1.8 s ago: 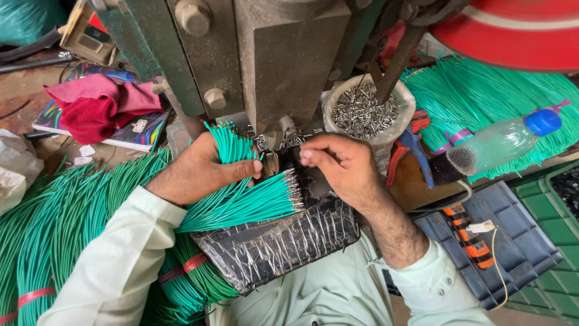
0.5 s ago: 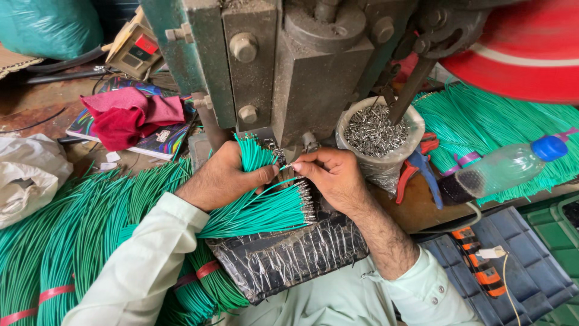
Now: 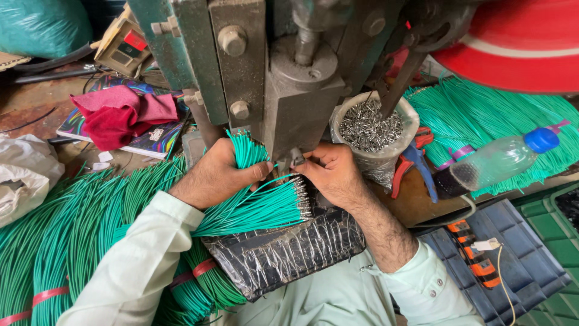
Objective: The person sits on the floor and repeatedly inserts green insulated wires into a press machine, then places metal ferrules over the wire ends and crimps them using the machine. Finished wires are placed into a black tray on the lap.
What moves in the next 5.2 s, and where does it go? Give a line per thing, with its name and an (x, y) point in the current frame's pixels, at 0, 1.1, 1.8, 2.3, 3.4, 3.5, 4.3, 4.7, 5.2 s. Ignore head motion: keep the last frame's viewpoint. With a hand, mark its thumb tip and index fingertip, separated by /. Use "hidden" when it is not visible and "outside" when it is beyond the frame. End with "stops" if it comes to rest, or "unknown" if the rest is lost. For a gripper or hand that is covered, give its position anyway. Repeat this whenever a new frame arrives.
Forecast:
bundle of green wires: (249, 156) (249, 156) (248, 156) (250, 158) (254, 162) (254, 161) (303, 160) (278, 151) (244, 154)
left hand: (267, 169)/(260, 177) (269, 172)/(270, 171) (269, 170)/(268, 170) (273, 176)/(270, 169) (274, 178)/(275, 171) (274, 178)/(276, 169) (314, 181)/(313, 169) (287, 168)/(287, 159) (254, 171)/(254, 162)
right hand: (294, 164)/(290, 159) (305, 164)/(298, 159) (297, 170)/(294, 166) (324, 176)/(320, 175) (297, 167)/(294, 163) (298, 168)/(295, 162) (344, 174)/(343, 167) (322, 159)/(319, 149) (290, 157)/(285, 148)

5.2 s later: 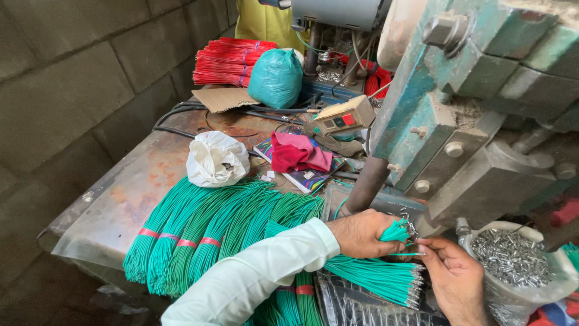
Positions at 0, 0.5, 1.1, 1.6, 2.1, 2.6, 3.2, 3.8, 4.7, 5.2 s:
bundle of green wires: (394, 233) (392, 234) (382, 235) (362, 239) (388, 243) (386, 239) (385, 236) stops
left hand: (399, 251)/(399, 243) (401, 254)/(399, 254) (396, 256)/(391, 257) (378, 258)/(375, 258) (404, 262)/(401, 257) (399, 259)/(400, 256) (401, 253)/(396, 254) (400, 255)/(401, 252) (399, 254)/(397, 255) (402, 251)/(398, 250)
right hand: (423, 253)/(421, 242) (434, 246)/(436, 237) (490, 252)/(491, 246) (470, 251)/(464, 242) (457, 314)/(449, 305) (457, 298)/(457, 290) (419, 260)/(418, 257) (435, 281)/(432, 272) (419, 261)/(419, 260) (428, 272)/(424, 263)

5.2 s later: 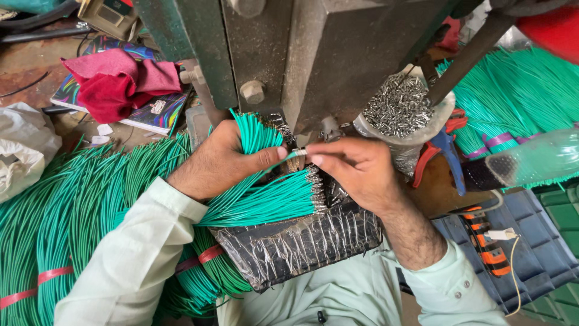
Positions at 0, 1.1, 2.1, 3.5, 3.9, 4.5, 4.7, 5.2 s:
bundle of green wires: (257, 139) (255, 138) (253, 141) hidden hidden (245, 150) (255, 145) (247, 140)
right hand: (319, 161)/(313, 152) (307, 149)/(308, 148) (332, 148)/(330, 143) (124, 310)/(111, 305) (117, 283)/(82, 290) (299, 158)/(297, 154) (307, 158)/(306, 154) (305, 156)/(303, 151)

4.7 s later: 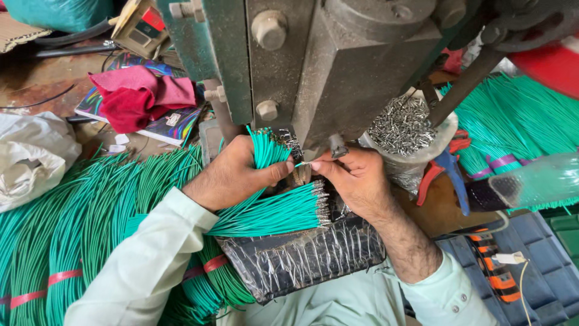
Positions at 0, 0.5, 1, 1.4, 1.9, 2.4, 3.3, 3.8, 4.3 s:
bundle of green wires: (269, 152) (261, 147) (258, 147) (259, 147) stops
right hand: (318, 165)/(316, 162) (317, 164)/(314, 159) (339, 173)/(334, 167) (313, 158)/(310, 154) (325, 179)/(320, 171) (339, 160)/(333, 156) (323, 174)/(318, 167) (335, 165)/(333, 165) (311, 160)/(315, 161)

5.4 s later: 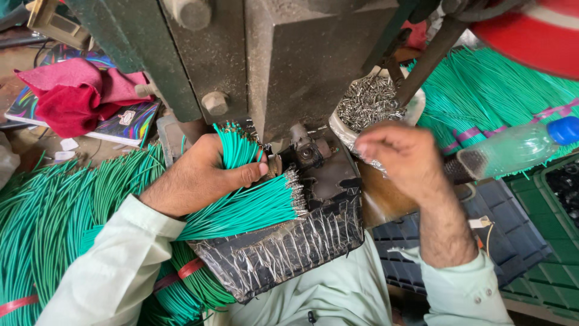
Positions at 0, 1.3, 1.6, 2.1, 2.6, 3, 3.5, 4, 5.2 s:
left hand: (262, 173)/(261, 171) (259, 173)/(254, 177) (256, 167)/(262, 166) (260, 167)/(256, 169) (259, 168)/(258, 170) (257, 168)/(258, 168) (257, 168)/(257, 165) (252, 165)/(253, 162) (253, 163)/(250, 165)
right hand: (363, 146)/(359, 141) (294, 153)/(291, 151) (285, 156)/(287, 157) (301, 168)/(295, 161) (328, 183)/(326, 175) (331, 171)/(327, 166) (323, 157)/(317, 150) (285, 156)/(285, 155) (295, 151)/(290, 146)

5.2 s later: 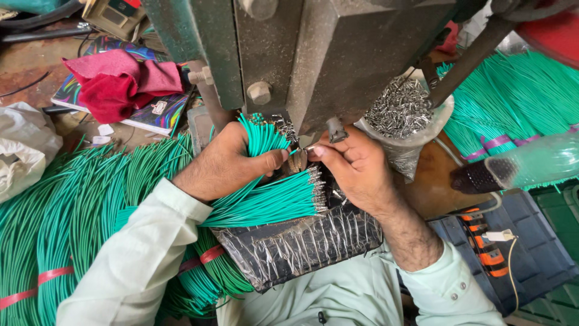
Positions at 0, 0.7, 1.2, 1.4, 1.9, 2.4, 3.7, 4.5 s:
right hand: (324, 150)/(319, 144) (323, 165)/(319, 159) (350, 164)/(349, 158) (332, 150)/(326, 146) (311, 152)/(313, 150) (341, 176)/(334, 168) (322, 166)/(316, 160) (315, 151)/(313, 148)

